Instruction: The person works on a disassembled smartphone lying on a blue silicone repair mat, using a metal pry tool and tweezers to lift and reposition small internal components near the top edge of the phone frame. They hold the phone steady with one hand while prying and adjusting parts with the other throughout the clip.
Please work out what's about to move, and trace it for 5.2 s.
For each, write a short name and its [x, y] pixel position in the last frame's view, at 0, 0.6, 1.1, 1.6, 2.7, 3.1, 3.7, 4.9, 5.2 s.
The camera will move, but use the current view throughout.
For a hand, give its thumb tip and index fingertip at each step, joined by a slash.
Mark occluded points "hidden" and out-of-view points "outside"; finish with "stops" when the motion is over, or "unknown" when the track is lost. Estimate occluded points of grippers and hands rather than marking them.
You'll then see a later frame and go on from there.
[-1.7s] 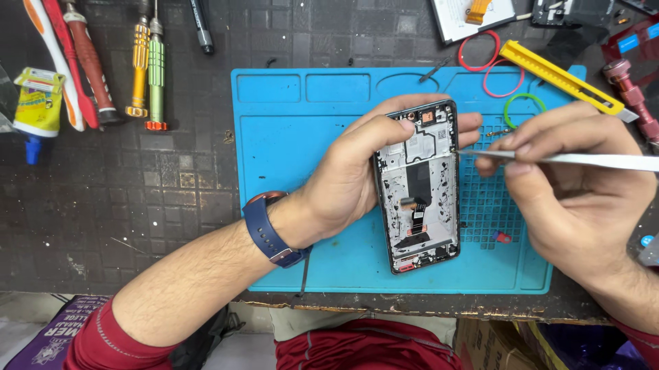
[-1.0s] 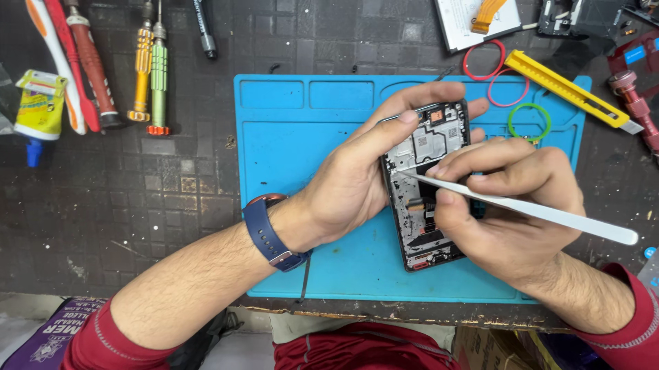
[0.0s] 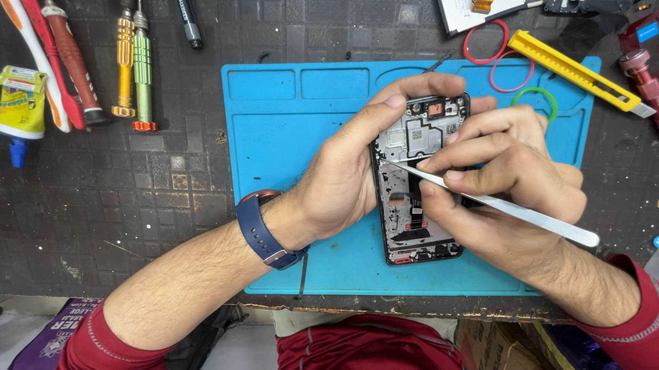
disassembled smartphone frame: [420, 180] [420, 179] [419, 180] [417, 181] [418, 188] [423, 186] [410, 190] [402, 202] [402, 202]
long metal tweezers: [494, 202] [476, 213] [463, 220] [464, 224] [476, 221] [506, 193] [547, 151] stops
left hand: [395, 94]/[452, 94] [390, 89]/[449, 94] [389, 91]/[446, 93] [389, 94]/[445, 93] [396, 101]/[449, 99] [402, 116]/[426, 110] [400, 157]/[469, 133] [405, 161]/[478, 149] [407, 161]/[477, 152]
right hand: [424, 175]/[465, 183] [412, 182]/[451, 191] [405, 189]/[444, 184] [412, 192]/[441, 187] [418, 193]/[436, 189] [438, 186]/[441, 178] [462, 152]/[478, 148] [465, 161]/[488, 140] [461, 162]/[484, 143]

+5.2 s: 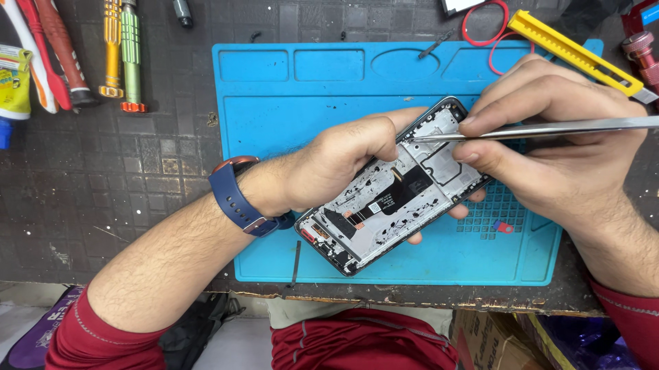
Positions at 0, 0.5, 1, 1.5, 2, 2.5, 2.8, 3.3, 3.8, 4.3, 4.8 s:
disassembled smartphone frame: [395, 185] [395, 187] [400, 189] [391, 192] [395, 194] [388, 193] stops
long metal tweezers: [544, 129] [539, 120] [544, 132] [525, 115] [443, 137] [433, 145] [431, 147] [429, 149] [430, 148] [433, 149] [433, 152]
left hand: [401, 142]/[472, 134] [411, 144]/[451, 144] [433, 143]/[429, 140] [427, 138]/[417, 135] [435, 179]/[468, 115] [425, 181]/[455, 86] [420, 183]/[452, 91] [417, 181]/[446, 91] [419, 179]/[444, 89] [423, 180]/[446, 88] [421, 180]/[437, 101]
right hand: [456, 144]/[479, 123] [454, 140]/[479, 121] [442, 148]/[465, 128] [484, 156]/[470, 144] [489, 145]/[468, 123] [473, 143]/[454, 131] [473, 142]/[454, 135] [470, 152]/[449, 134] [486, 176]/[453, 138] [470, 162]/[456, 142] [472, 155]/[458, 141]

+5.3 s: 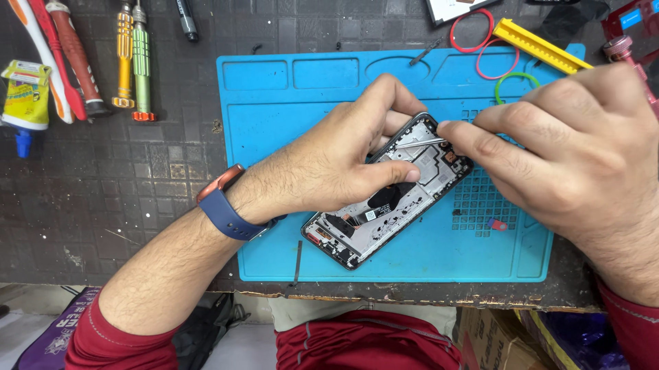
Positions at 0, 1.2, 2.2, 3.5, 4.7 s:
disassembled smartphone frame: [388, 191] [382, 191] [377, 189] [381, 185] [373, 186]
long metal tweezers: [430, 142] [445, 144] [465, 130] [490, 116] [633, 11]
left hand: [419, 171]/[417, 119] [419, 176]/[435, 126] [417, 177]/[437, 120] [419, 143]/[416, 130] [333, 87]/[262, 107]
right hand: [470, 138]/[458, 131] [468, 150]/[463, 134] [486, 139]/[474, 114] [511, 110]/[501, 93] [600, 53]/[587, 33]

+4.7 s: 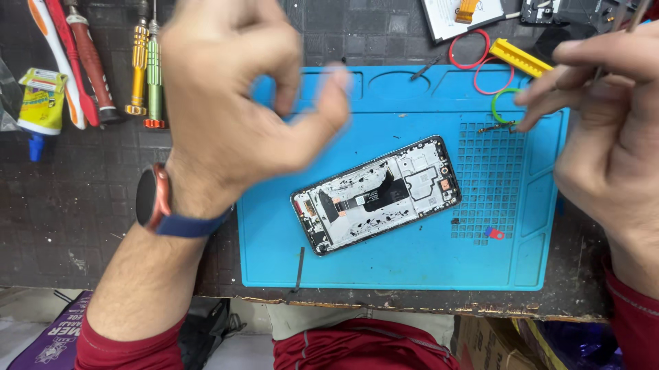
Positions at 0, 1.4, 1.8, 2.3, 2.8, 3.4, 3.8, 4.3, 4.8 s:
disassembled smartphone frame: [376, 194] [384, 184] stops
long metal tweezers: [618, 36] [501, 108] [509, 106] [561, 122] [547, 122] [546, 122] [542, 126] [547, 133] [544, 138]
left hand: [340, 100]/[272, 117] [368, 218]/[395, 143] [373, 223]/[398, 144] [377, 227]/[391, 159] [379, 228]/[392, 161] [380, 232]/[391, 162] [381, 231]/[395, 158] stops
right hand: [589, 73]/[577, 55] [471, 136]/[487, 105] [469, 147]/[494, 104] [476, 149]/[503, 123] [466, 150]/[493, 125] [462, 152]/[487, 131] [460, 148]/[484, 134] [464, 149]/[489, 129] [459, 152]/[487, 136]

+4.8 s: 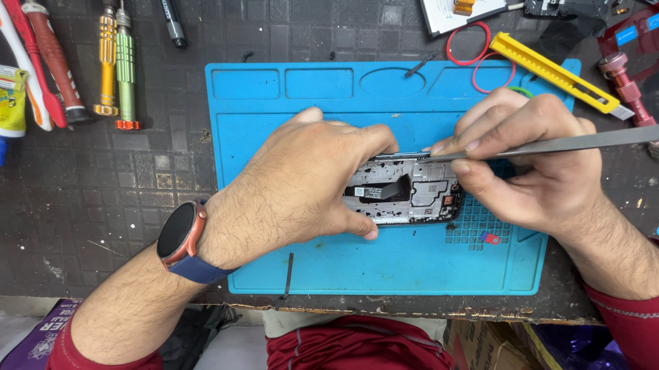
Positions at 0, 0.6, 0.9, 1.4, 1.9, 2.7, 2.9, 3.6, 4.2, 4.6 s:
disassembled smartphone frame: [380, 190] [379, 192] [379, 194] [380, 193] [390, 162] [397, 176] [395, 175] [397, 173] [399, 176] [406, 183]
long metal tweezers: [546, 146] [548, 149] [561, 154] [560, 155] [578, 160] [558, 139] [557, 136] [545, 110] [548, 107] [561, 135]
left hand: [375, 241]/[387, 163] [368, 240]/[387, 164] [366, 242]/[395, 165] [366, 241]/[393, 168] [401, 184]/[375, 136] [404, 201]/[383, 156] [404, 200]/[382, 159] [407, 199]/[381, 159] [407, 201]/[387, 160] [399, 215]/[388, 170]
right hand: [455, 158]/[484, 142] [465, 163]/[488, 143] [454, 172]/[472, 154] [458, 171]/[472, 163] [491, 152]/[531, 137] [482, 135]/[512, 119] [481, 131]/[507, 119] [483, 122]/[490, 120] [486, 122]/[496, 119] [496, 140]/[519, 124]

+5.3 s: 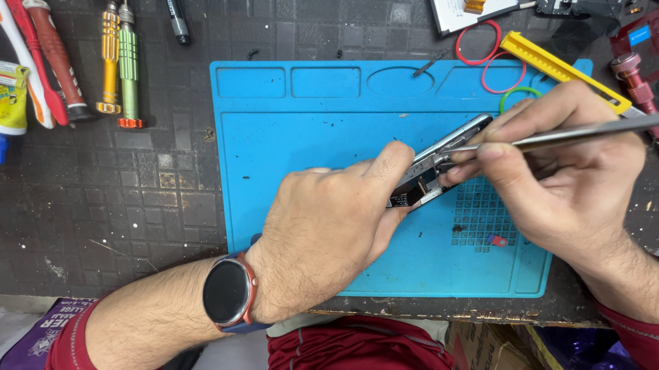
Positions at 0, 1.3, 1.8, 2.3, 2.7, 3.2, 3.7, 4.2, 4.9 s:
long metal tweezers: [561, 135] [542, 232] [526, 240] [535, 237] [541, 244] [556, 221] [543, 226] stops
left hand: [405, 216]/[394, 171] [399, 208]/[387, 161] [398, 212]/[385, 177] [399, 214]/[386, 177] [398, 209]/[387, 176] [403, 205]/[386, 160] [402, 210]/[386, 174] stops
right hand: [492, 141]/[513, 133] [476, 176]/[502, 174] [457, 187]/[494, 186] [458, 187]/[496, 185] [466, 195]/[508, 202] [487, 180]/[526, 195] [473, 190]/[511, 190] [472, 187]/[506, 190] [469, 191]/[505, 195]

